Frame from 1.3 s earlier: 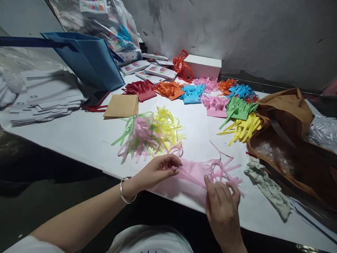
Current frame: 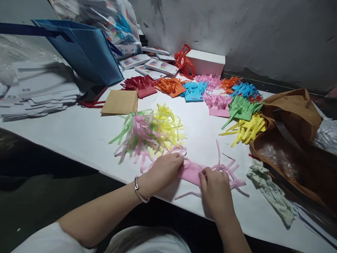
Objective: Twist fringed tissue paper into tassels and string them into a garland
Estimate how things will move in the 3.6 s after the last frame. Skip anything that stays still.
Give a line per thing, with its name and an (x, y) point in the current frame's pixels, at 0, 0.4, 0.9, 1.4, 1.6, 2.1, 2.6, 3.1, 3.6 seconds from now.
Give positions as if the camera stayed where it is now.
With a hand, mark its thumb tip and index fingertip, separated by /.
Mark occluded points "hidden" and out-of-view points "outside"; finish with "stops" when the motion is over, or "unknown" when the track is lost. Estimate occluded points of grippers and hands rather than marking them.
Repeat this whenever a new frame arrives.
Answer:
pink fringed tissue paper sheet: (192, 173) (191, 171) (192, 175) (191, 180) (192, 181) (190, 180) (194, 182) (191, 183) (196, 183)
left hand: (179, 165)/(179, 169) (178, 165)/(178, 169) (183, 176)/(188, 172) (181, 176)/(180, 178) (182, 173)/(180, 174) (186, 179)/(183, 183) (186, 176)/(185, 178) (189, 180)/(186, 182) (190, 183)/(187, 181)
right hand: (204, 171)/(202, 177) (199, 178)/(197, 170) (199, 183)/(192, 177) (206, 186)/(202, 188) (204, 180)/(201, 178) (197, 184)/(191, 184) (205, 180)/(202, 181) (197, 183)/(190, 183) (205, 181)/(203, 186)

